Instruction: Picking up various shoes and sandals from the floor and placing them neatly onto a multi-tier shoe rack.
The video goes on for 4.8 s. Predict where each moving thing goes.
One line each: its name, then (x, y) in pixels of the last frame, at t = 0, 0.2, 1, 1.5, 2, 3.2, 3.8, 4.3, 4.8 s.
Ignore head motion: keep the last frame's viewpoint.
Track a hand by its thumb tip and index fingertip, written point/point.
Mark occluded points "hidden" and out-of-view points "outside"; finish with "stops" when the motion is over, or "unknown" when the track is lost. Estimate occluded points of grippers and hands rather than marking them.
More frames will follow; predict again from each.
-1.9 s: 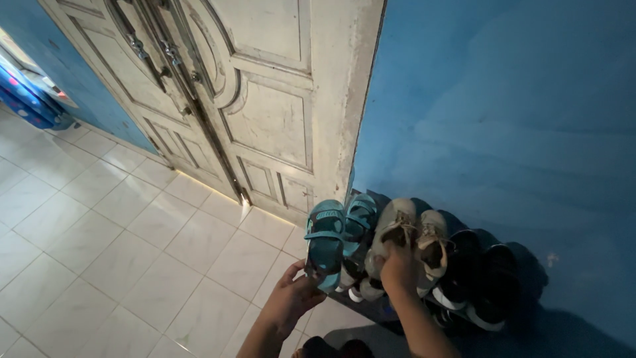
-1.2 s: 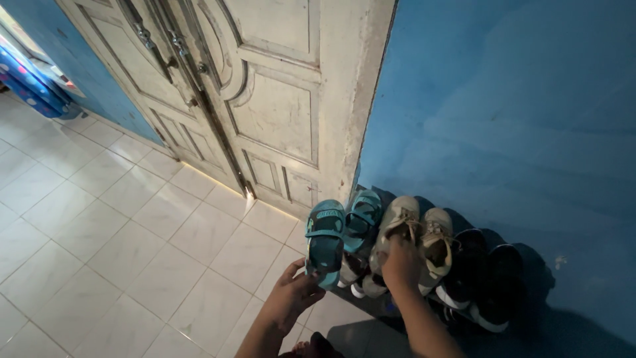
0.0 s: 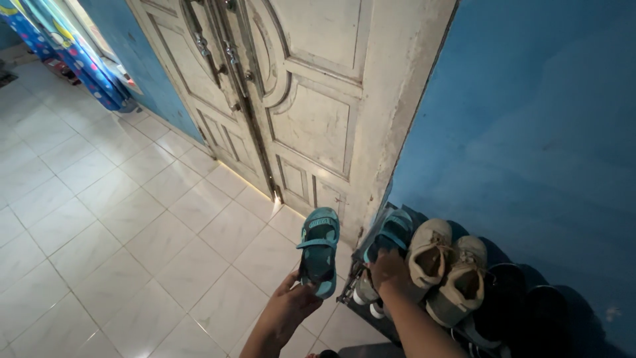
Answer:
teal sandal: (319, 251) (321, 251) (355, 245) (381, 242) (383, 243) (395, 240) (390, 241) (389, 235) (387, 233)
left hand: (310, 285)/(311, 268) (312, 286)/(313, 272) (344, 274)/(345, 259) (366, 267)/(370, 257) (366, 269)/(371, 257) (336, 277)/(341, 265) (341, 274)/(346, 266) (363, 270)/(368, 254) (335, 260)/(343, 251)
right hand: (367, 261)/(383, 256) (367, 261)/(385, 254) (384, 251)/(381, 244) (386, 277)/(382, 277) (383, 281)/(380, 280) (394, 254)/(395, 256) (378, 262)/(376, 270) (372, 245)/(385, 221) (378, 246)/(386, 226)

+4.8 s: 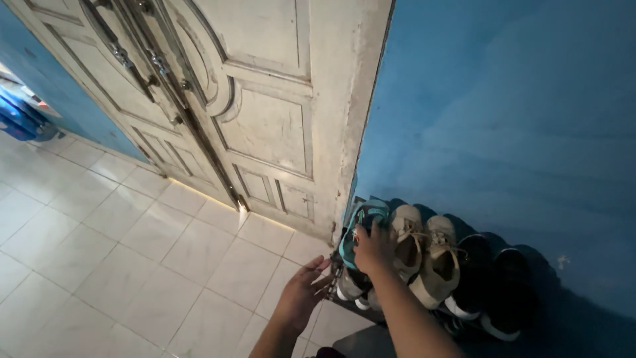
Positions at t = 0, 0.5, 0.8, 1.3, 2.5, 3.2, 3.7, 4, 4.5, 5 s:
teal sandal: (362, 230) (362, 233) (362, 234) (362, 241) (363, 244) (363, 244) (363, 244) (363, 244) hidden hidden
left hand: (316, 272)/(322, 261) (315, 266)/(321, 254) (311, 256)/(314, 241) (318, 255)/(323, 240) (326, 297)/(328, 281) outside/(253, 343) outside outside outside outside
right hand: (355, 247)/(360, 225) (363, 247)/(362, 222) (360, 251)/(362, 217) (381, 256)/(388, 233) (449, 326)/(463, 300) (397, 308)/(405, 314) outside outside outside outside

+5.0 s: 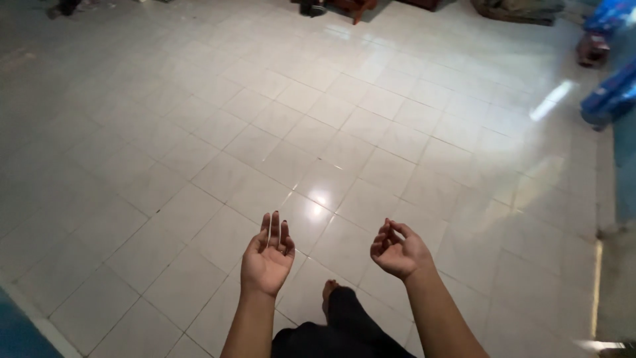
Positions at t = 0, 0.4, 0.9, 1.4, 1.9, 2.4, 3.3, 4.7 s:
left hand: (265, 232)/(268, 215) (228, 187)/(228, 175) (190, 143)/(189, 135) (120, 100)/(119, 93) (64, 60)/(74, 56) (44, 17)/(51, 17) outside outside
right hand: (391, 223)/(388, 222) (357, 162)/(353, 162) (323, 112)/(320, 110) (246, 55)/(239, 52) (193, 28)/(187, 28) outside outside outside

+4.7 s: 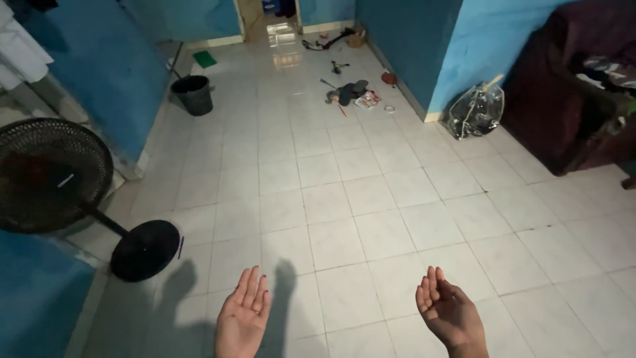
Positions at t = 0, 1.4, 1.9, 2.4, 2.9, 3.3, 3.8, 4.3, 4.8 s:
left hand: (238, 289)/(248, 272) (241, 108)/(246, 109) (259, 78)/(262, 80) (252, 47)/(256, 47) (264, 43)/(272, 43) (273, 27)/(275, 27) (287, 16)/(291, 23) outside outside/(329, 4)
right hand: (444, 285)/(436, 270) (351, 105)/(347, 107) (350, 83)/(348, 81) (338, 54)/(335, 52) (334, 49)/(334, 47) (345, 39)/(342, 37) (347, 31)/(346, 31) (345, 17)/(344, 17) (360, 21)/(359, 20)

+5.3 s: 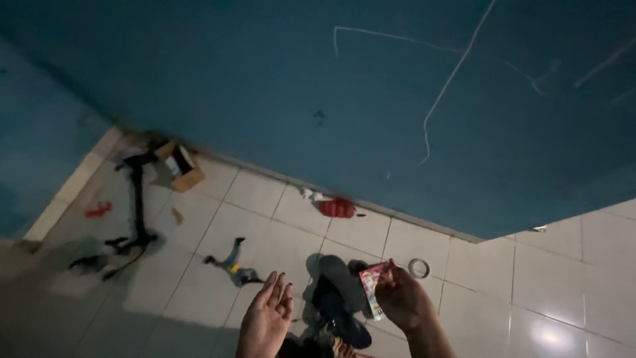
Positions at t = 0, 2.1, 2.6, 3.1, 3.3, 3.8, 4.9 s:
red shoe: (336, 208) (353, 206) (374, 212) (423, 226) (451, 260) outside outside
right hand: (396, 265)/(390, 263) (361, 214)/(359, 215) unknown

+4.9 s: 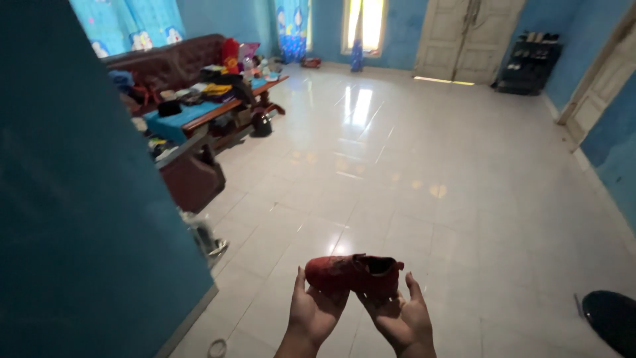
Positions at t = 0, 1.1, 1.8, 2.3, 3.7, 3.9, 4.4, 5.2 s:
red shoe: (353, 274) (481, 252) (457, 184) (467, 166) (490, 97) (494, 96) (512, 84) (503, 67)
left hand: (300, 268)/(332, 260) (434, 233)/(463, 235) (423, 173)/(445, 173) (435, 156)/(454, 158) (467, 93)/(479, 96) (471, 93)/(482, 96) (490, 80)/(499, 82) (484, 61)/(493, 64)
right hand: (408, 272)/(383, 268) (532, 273)/(513, 256) (494, 197)/(481, 189) (500, 174)/(489, 169) (515, 100)/(505, 100) (518, 98)/(509, 98) (534, 85)/(525, 86) (521, 69)/(512, 71)

